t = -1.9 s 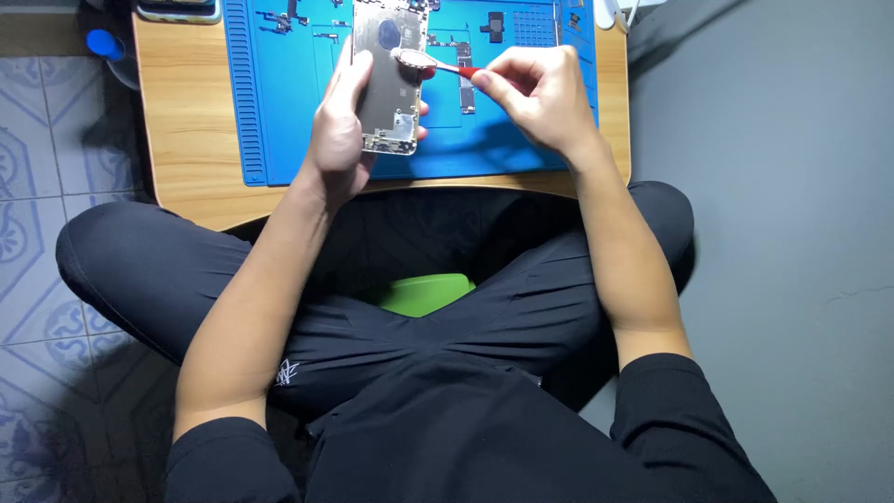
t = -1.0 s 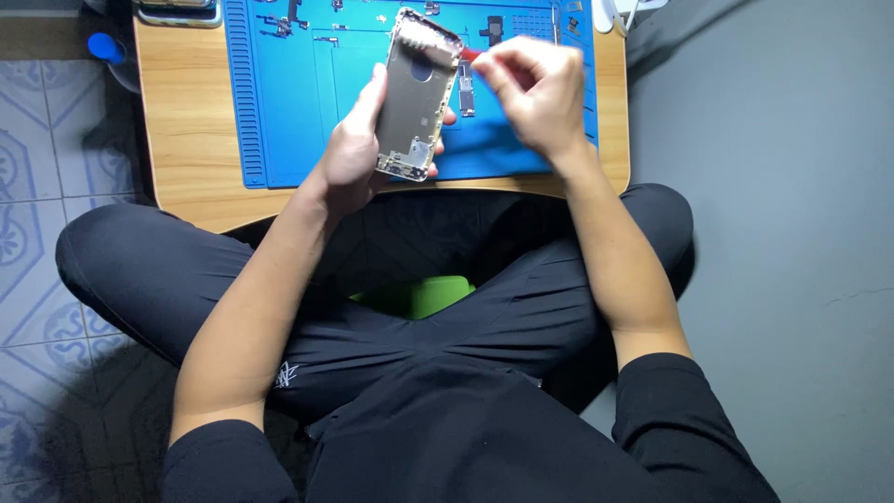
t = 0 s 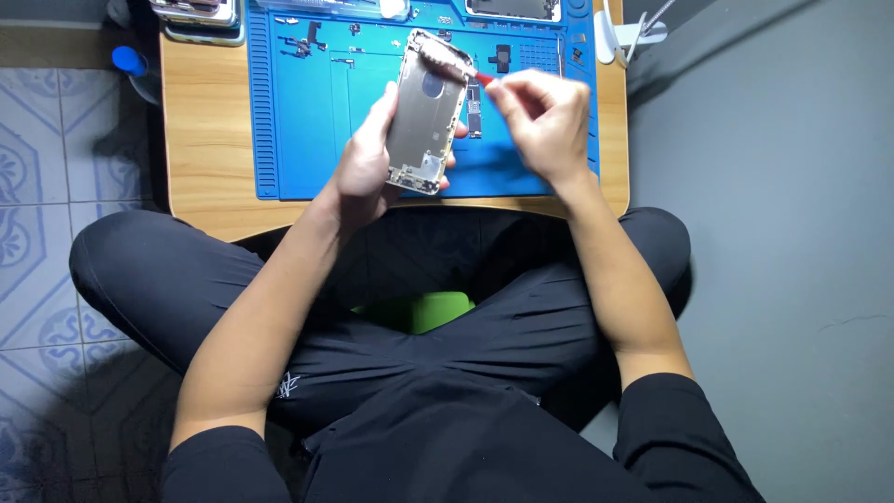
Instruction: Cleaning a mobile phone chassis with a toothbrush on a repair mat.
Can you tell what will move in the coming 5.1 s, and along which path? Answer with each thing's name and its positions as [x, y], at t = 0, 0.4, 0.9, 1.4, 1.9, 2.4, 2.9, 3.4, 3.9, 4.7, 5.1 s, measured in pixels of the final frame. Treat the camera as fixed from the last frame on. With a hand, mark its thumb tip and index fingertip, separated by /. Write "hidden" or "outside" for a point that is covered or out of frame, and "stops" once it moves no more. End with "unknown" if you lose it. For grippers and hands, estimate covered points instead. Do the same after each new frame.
silver phone chassis: [426, 112] [426, 116] [429, 117] [426, 111] [429, 117] [429, 123] [427, 123] [426, 124] [426, 124] [422, 121] [409, 103]
red and white toothbrush: [486, 80] [468, 117] [475, 103] [466, 112] [465, 110] [468, 92] [461, 112] [456, 129] [468, 101] stops
left hand: [389, 88]/[443, 84] [385, 88]/[449, 101] [390, 93]/[451, 96] [349, 77]/[443, 81] [369, 83]/[451, 95] [369, 85]/[456, 96] [370, 84]/[452, 104] [368, 83]/[452, 102] [364, 83]/[455, 98] [363, 80]/[450, 95] [354, 71]/[431, 74]
right hand: [489, 86]/[490, 92] [472, 119]/[468, 128] [481, 109]/[481, 124] [472, 118]/[466, 118] [470, 117]/[470, 116] [477, 99]/[476, 101] [469, 116]/[468, 121] [464, 135]/[461, 140] [477, 109]/[471, 116] stops

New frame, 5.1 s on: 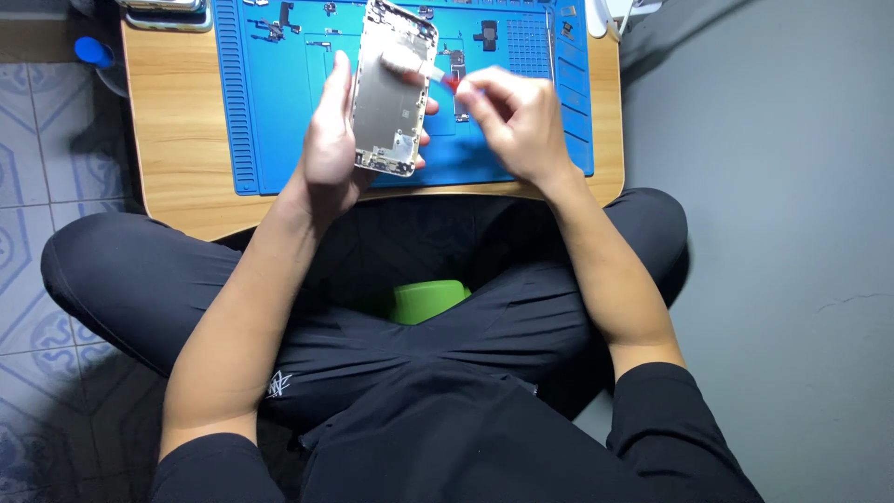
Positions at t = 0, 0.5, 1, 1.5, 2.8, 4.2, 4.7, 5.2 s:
silver phone chassis: [393, 89] [399, 91] [352, 70] [283, 66] [281, 83] stops
red and white toothbrush: [453, 82] [447, 96] [424, 138] [421, 122] [436, 108] [429, 142] [436, 106] [437, 118]
left hand: [333, 58]/[415, 58] [354, 65]/[425, 72] [299, 52]/[375, 35] [270, 60]/[312, 16] [283, 64]/[306, 34] [269, 71]/[318, 29] [274, 72]/[352, 36] [270, 76]/[312, 42]
right hand: [461, 93]/[454, 95] [458, 103]/[454, 104] [434, 145]/[428, 143] [430, 130]/[426, 133] [443, 115]/[440, 116] [436, 148]/[430, 154] [443, 117]/[437, 118] [449, 128]/[441, 133]

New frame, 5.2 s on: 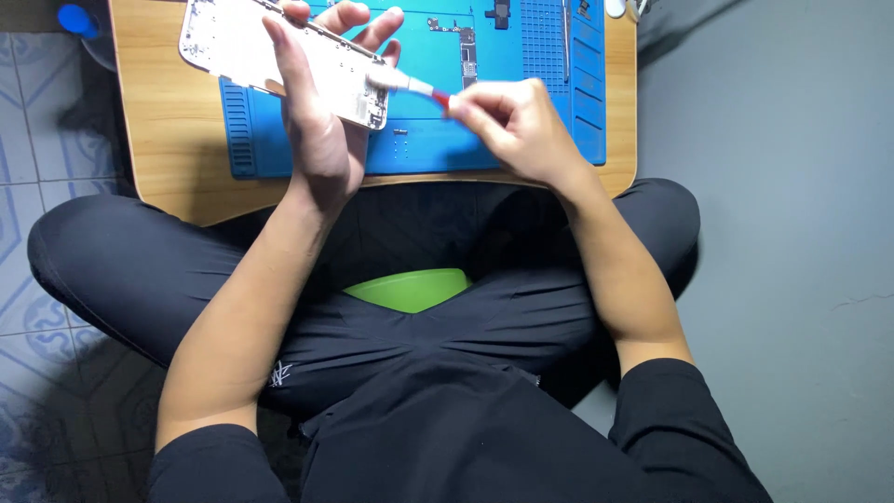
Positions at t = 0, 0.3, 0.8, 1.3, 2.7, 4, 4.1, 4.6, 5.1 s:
silver phone chassis: [285, 60] [283, 57] [290, 60] [292, 57] [287, 55] [291, 61] [288, 60] [294, 59] [312, 63]
red and white toothbrush: [443, 98] [442, 102] [442, 121] [448, 91] [437, 134] [444, 124] [449, 89] [440, 130] [446, 96]
left hand: [268, 47]/[313, 10] [270, 46]/outside [272, 47]/[314, 16] [278, 49]/[321, 13] [251, 52]/[315, 12] [261, 58]/[329, 10] [263, 58]/[330, 6] [259, 54]/[327, 14] [261, 52]/[347, 13]
right hand: [455, 110]/[446, 114] [452, 112]/[447, 121] [450, 130]/[442, 139] [455, 103]/[449, 105] [444, 141]/[436, 148] [453, 132]/[447, 136] [458, 100]/[454, 100] [451, 138]/[445, 143] [456, 108]/[449, 107]

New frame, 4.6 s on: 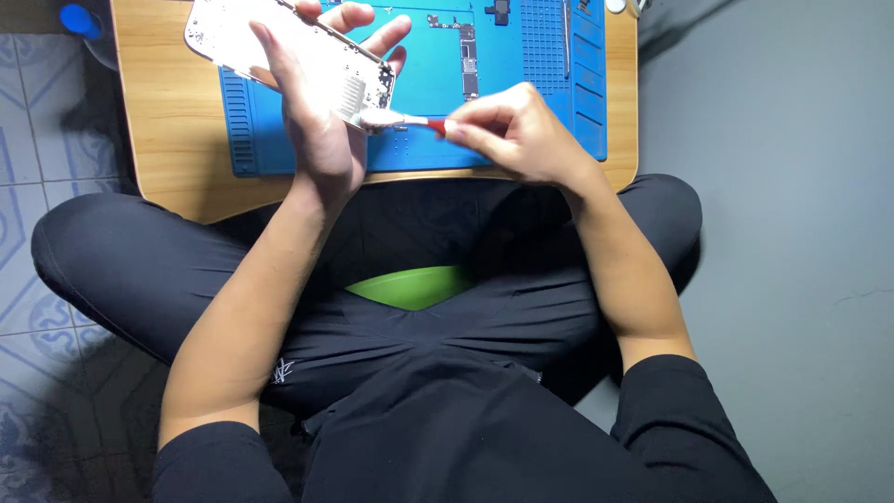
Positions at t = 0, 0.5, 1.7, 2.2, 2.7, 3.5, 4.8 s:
silver phone chassis: [289, 56] [308, 60] [387, 83] [396, 86] [404, 87] [399, 81] [370, 77]
red and white toothbrush: [439, 126] [445, 92] [471, 52] [466, 76] [472, 60] [494, 41] [466, 55]
left hand: [254, 51]/[322, 10] [256, 49]/[342, 9] [377, 55]/[377, 11] [415, 83]/[406, 46] [417, 92]/[419, 53] [407, 86]/[407, 63] [369, 41]/[381, 30]
right hand: [450, 134]/[444, 139] [455, 103]/[447, 103] [479, 61]/[475, 53] [473, 83]/[471, 78] [478, 69]/[474, 64] [499, 47]/[502, 37] [473, 64]/[474, 54]

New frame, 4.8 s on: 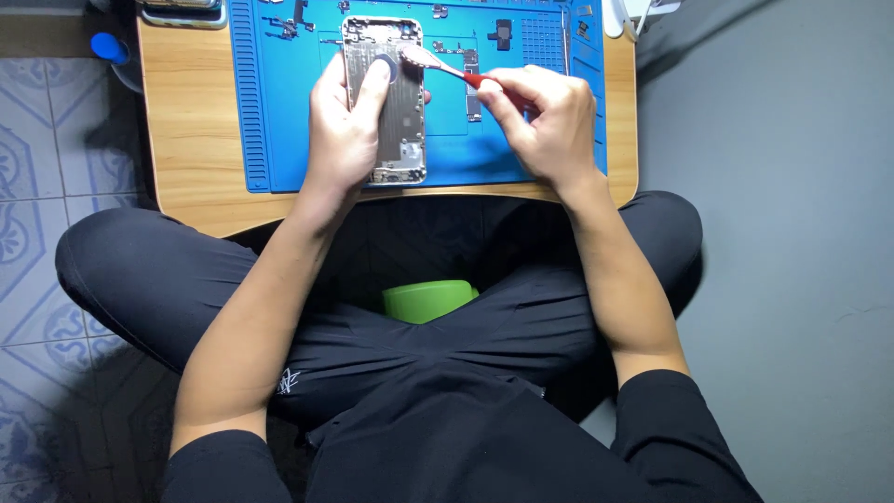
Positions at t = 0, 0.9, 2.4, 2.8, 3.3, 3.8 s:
silver phone chassis: [384, 101] [304, 87] [320, 66] [341, 69] stops
red and white toothbrush: [475, 80] [438, 131] [461, 90] [471, 112] [478, 77] [467, 116]
left hand: [384, 67]/[395, 57] [243, 47]/[305, 27] [255, 58]/[281, 20] [314, 46]/[323, 28] [311, 45]/[326, 32] [313, 55]/[323, 20]
right hand: [481, 87]/[483, 78] [445, 136]/[442, 133] [467, 99]/[467, 92] [478, 119]/[477, 112] [486, 83]/[487, 79] [475, 123]/[472, 115]

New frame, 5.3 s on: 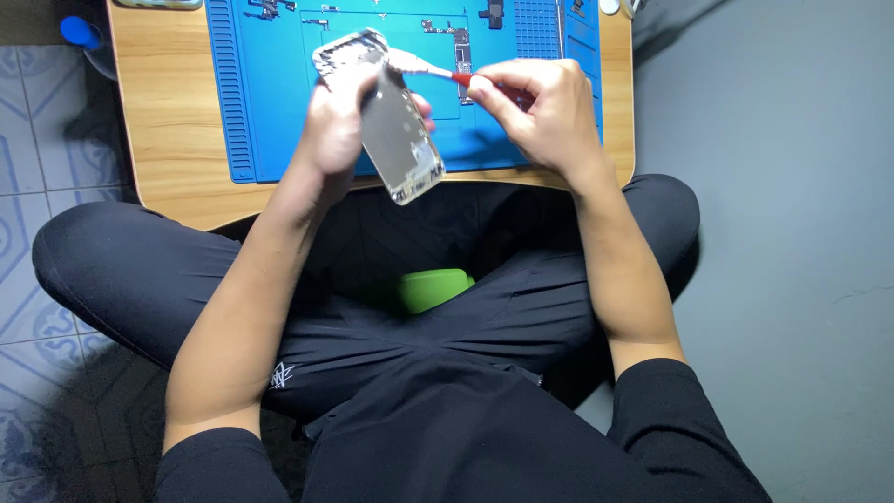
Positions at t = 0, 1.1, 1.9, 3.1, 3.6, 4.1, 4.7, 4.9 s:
silver phone chassis: [380, 116] [400, 131] [399, 132] [409, 140] [396, 130] [392, 130] [384, 129] [377, 122]
red and white toothbrush: [464, 78] [471, 82] [467, 84] [456, 92] [478, 76] [470, 79] [459, 102] [467, 82]
left hand: [375, 71]/[403, 76] [412, 90]/[415, 67] [416, 99]/[421, 69] [424, 109]/[433, 88] [408, 91]/[415, 66] [351, 42]/[407, 18] [331, 39]/[403, 16] [319, 30]/[396, 16]
right hand: [469, 86]/[467, 80] [479, 87]/[478, 78] [473, 90]/[471, 81] [463, 100]/[462, 91] [486, 83]/[486, 75] [478, 88]/[473, 81] [467, 108]/[463, 102] [474, 90]/[475, 84]

